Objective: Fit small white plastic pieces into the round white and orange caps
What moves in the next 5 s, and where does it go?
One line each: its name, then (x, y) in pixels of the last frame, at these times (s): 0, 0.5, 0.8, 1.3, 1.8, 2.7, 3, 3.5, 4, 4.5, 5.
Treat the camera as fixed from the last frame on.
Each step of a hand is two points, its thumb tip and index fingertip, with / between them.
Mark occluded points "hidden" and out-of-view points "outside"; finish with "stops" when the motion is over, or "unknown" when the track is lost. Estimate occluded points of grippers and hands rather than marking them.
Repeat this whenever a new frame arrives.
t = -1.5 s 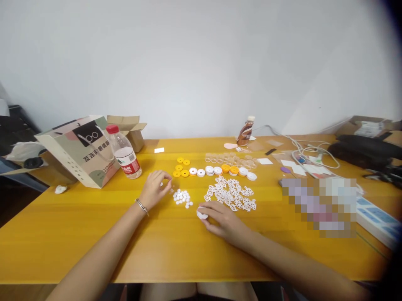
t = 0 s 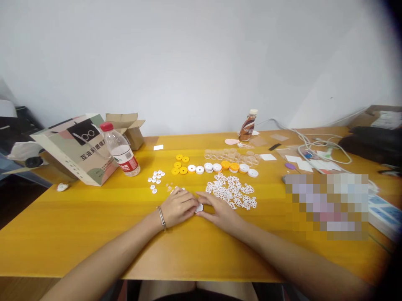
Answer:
round white cap: (199, 207) (200, 207) (201, 206) (201, 207) (201, 207) (202, 208) (201, 208) (201, 202) stops
left hand: (196, 207)/(199, 207) (195, 208)/(198, 207) (195, 209)/(200, 205) (199, 207)/(199, 208) (200, 208)/(201, 207) (200, 208)/(198, 208) (200, 208)/(199, 209) (198, 204)/(199, 202) (187, 204)/(187, 201) (188, 199)/(189, 200) (197, 207)/(200, 205)
right hand: (200, 213)/(196, 194) (200, 213)/(198, 196) (201, 212)/(199, 202) (201, 212)/(199, 200) (200, 213)/(199, 200) (200, 213)/(198, 202) (200, 214)/(197, 202) (200, 209)/(198, 197) (200, 207)/(201, 196) stops

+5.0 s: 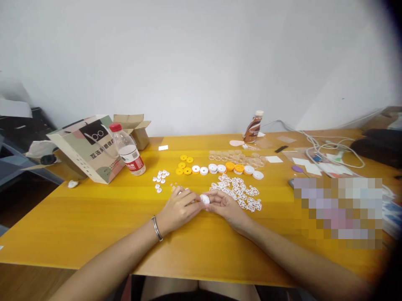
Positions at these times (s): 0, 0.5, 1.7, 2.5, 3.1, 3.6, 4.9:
round orange cap: (187, 171) (187, 171) (187, 171) (187, 171) (187, 171) (187, 171) (196, 187)
left hand: (201, 207)/(203, 206) (192, 204)/(194, 203) (195, 203)/(202, 199) (196, 204)/(206, 203) (196, 206)/(203, 204) (195, 186)/(199, 186) (196, 189)/(198, 181)

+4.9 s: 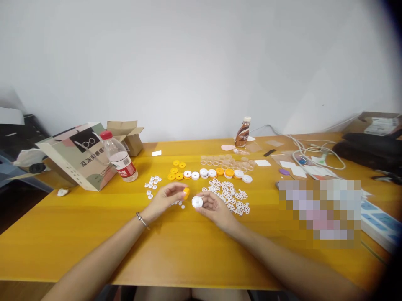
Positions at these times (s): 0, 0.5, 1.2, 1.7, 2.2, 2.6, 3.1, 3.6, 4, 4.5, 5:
round orange cap: (186, 192) (194, 201) (196, 204) (191, 209) (194, 214) stops
white lattice piece: hidden hidden hidden hidden hidden (201, 200) (188, 192) (191, 191) (192, 191) (195, 193) hidden
white lattice piece: hidden hidden hidden hidden hidden hidden (196, 190) (197, 190) (195, 192) (197, 193) (215, 182)
left hand: (185, 194)/(188, 186) (196, 208)/(198, 196) (198, 211)/(198, 201) (194, 215)/(198, 206) (193, 202)/(197, 197) (199, 201)/(206, 202) (188, 195)/(189, 193) (192, 192)/(195, 188) (193, 192)/(196, 189) (193, 193)/(198, 189) (198, 196)/(203, 192)
right hand: (197, 209)/(199, 197) (196, 209)/(199, 198) (198, 209)/(197, 202) (203, 201)/(206, 194) (241, 189)/(244, 186) (231, 181)/(230, 180) (198, 189)/(200, 186) (200, 190)/(199, 188) (198, 192)/(198, 190) (199, 193)/(198, 190) (215, 177)/(216, 177)

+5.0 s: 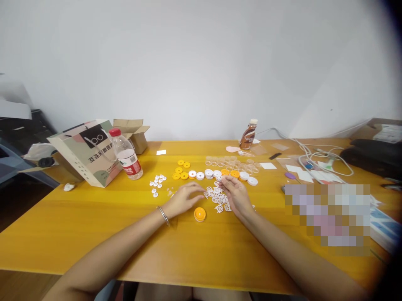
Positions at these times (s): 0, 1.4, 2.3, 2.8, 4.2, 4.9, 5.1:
white lattice piece: (221, 183) (207, 190) (205, 195) (208, 193) (199, 211) (201, 203) (201, 203)
white lattice piece: (207, 194) (197, 189) (202, 195) hidden hidden hidden hidden
left hand: (204, 196)/(209, 193) (197, 191)/(200, 186) (200, 197)/(207, 189) (202, 199)/(209, 193) (202, 214)/(204, 216) (203, 193)/(204, 187) (208, 165)/(208, 157)
right hand: (222, 179)/(223, 178) (207, 192)/(208, 188) (204, 198)/(205, 191) (205, 195)/(209, 188) (202, 218)/(204, 212) (203, 211)/(202, 203) (203, 212)/(202, 204)

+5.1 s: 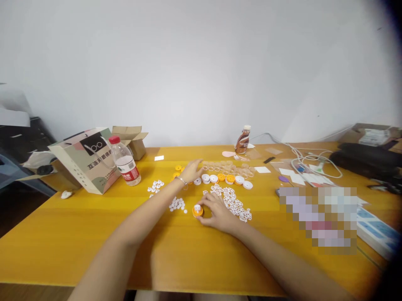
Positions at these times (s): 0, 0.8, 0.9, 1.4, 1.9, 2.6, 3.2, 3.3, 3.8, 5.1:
round orange cap: (198, 212) (197, 213) (198, 212) (198, 210) (199, 204) (194, 208) stops
left hand: (204, 169)/(204, 162) (196, 211)/(199, 201) (197, 212)/(200, 202) (196, 210)/(198, 200) (193, 200)/(192, 200) (193, 200)/(193, 195) (188, 201)/(194, 189) (190, 200)/(192, 194) (186, 204)/(195, 200) (189, 205)/(192, 203)
right hand: (200, 217)/(198, 208) (198, 217)/(197, 209) (198, 217)/(198, 209) (197, 214)/(196, 208) (198, 210)/(194, 196) (194, 211)/(186, 204) (196, 206)/(188, 205) (193, 210)/(186, 203) (196, 208)/(188, 206) (198, 208)/(190, 206)

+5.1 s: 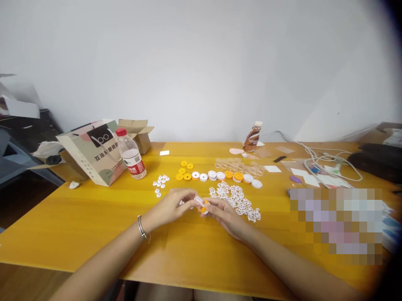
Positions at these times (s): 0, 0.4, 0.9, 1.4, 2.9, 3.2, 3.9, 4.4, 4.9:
round orange cap: (203, 207) (204, 206) (207, 204) (208, 204) (210, 207) (214, 207) hidden hidden (271, 166)
clear plastic dome: (199, 201) (199, 201) (200, 200) (203, 200) (204, 202) (207, 202) hidden hidden (274, 161)
left hand: (197, 202)/(200, 199) (198, 204)/(201, 200) (200, 208)/(205, 194) (201, 202)/(203, 197) (203, 205)/(203, 201) (206, 210)/(209, 196) (170, 173)/(172, 169) (157, 194)/(158, 194) (203, 217)/(205, 219)
right hand: (206, 206)/(198, 203) (206, 204)/(199, 203) (208, 197)/(203, 202) (210, 197)/(208, 200) (210, 195)/(211, 202) (211, 203)/(208, 201) (273, 165)/(280, 164) (269, 151)/(282, 146) (227, 179)/(228, 173)

